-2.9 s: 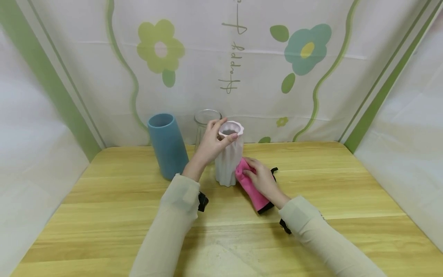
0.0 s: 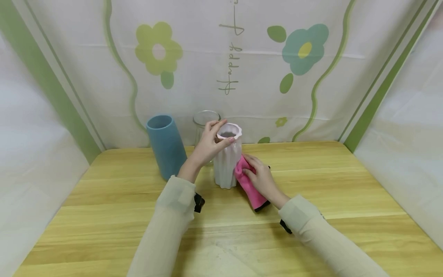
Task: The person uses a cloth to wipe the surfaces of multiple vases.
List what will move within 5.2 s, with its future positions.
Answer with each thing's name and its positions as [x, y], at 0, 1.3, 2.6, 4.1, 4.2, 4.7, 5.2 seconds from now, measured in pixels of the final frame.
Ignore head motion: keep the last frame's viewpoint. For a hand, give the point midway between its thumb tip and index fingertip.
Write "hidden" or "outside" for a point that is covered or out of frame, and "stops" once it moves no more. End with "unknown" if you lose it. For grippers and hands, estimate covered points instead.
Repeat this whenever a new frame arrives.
pink cloth with black trim: [249, 185] [247, 182] [248, 181] [247, 180] [248, 184] [248, 179] [249, 167]
right hand: [243, 161] [242, 160] [243, 158] [243, 156] [242, 160] [244, 154] [246, 142]

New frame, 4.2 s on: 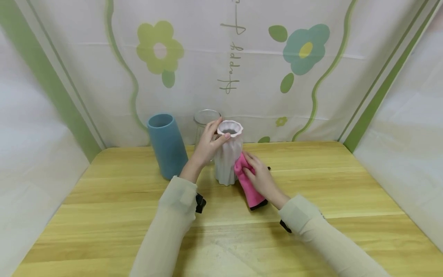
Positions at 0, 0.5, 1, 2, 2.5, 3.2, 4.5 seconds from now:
pale pink ribbed vase: [228, 154] [227, 155] [229, 154] [231, 154] [232, 155] [237, 152] [242, 140]
pink cloth with black trim: [248, 183] [249, 178] [250, 166] [253, 184] [255, 180] [262, 172] [263, 172]
left hand: [226, 124] [224, 124] [225, 123] [225, 134] [225, 136] [230, 133] [238, 122]
right hand: [243, 160] [245, 153] [247, 142] [245, 160] [249, 158] [260, 147] [258, 151]

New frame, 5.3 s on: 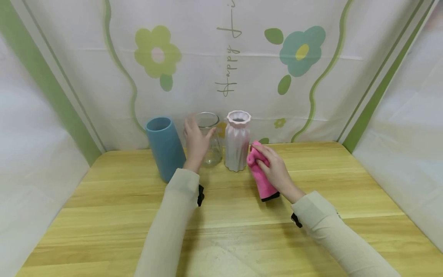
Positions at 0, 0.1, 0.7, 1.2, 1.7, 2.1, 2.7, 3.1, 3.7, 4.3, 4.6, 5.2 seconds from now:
clear glass vase: [211, 142] [211, 142] [209, 141] [209, 144] [211, 149] [212, 155] [211, 161] [210, 175] [202, 172] [203, 169] [204, 169] [206, 171]
pink cloth with black trim: [261, 175] [261, 175] [259, 175] [259, 175] [257, 172] [251, 172] [239, 175] [237, 177] [230, 175] [230, 175] [231, 177] [239, 189]
left hand: [204, 119] [202, 119] [203, 120] [205, 121] [207, 125] [208, 131] [212, 140] [217, 145] stops
right hand: [255, 153] [255, 154] [254, 154] [253, 153] [252, 150] [245, 151] [234, 154] [234, 155] [230, 156] [230, 157] [230, 159] [231, 170]

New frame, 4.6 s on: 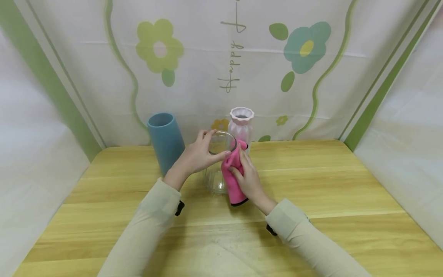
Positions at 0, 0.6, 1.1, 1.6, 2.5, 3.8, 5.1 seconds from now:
pink cloth with black trim: [235, 175] [243, 187] [247, 194] [245, 190] [238, 181] [242, 190] [240, 184]
right hand: [233, 156] [234, 167] [236, 176] [236, 168] [232, 158] [235, 167] [233, 163]

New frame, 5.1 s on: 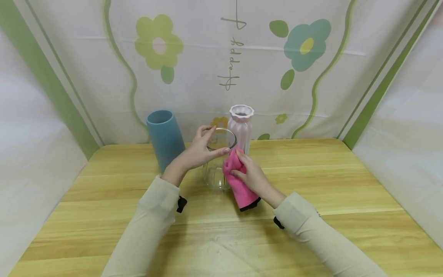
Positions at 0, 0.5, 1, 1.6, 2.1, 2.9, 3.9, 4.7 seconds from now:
right hand: [233, 161] [233, 169] [234, 160] [232, 152] [230, 160] [234, 165] [232, 160] [235, 159]

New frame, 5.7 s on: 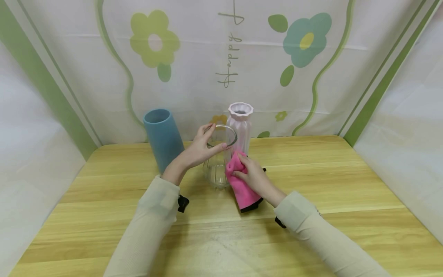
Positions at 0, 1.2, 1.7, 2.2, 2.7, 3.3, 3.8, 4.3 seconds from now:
pink cloth with black trim: [242, 183] [239, 176] [238, 174] [240, 179] [244, 190] [240, 179] [239, 178] [244, 190]
right hand: [232, 164] [234, 151] [232, 150] [232, 157] [232, 172] [232, 156] [232, 156] [234, 168]

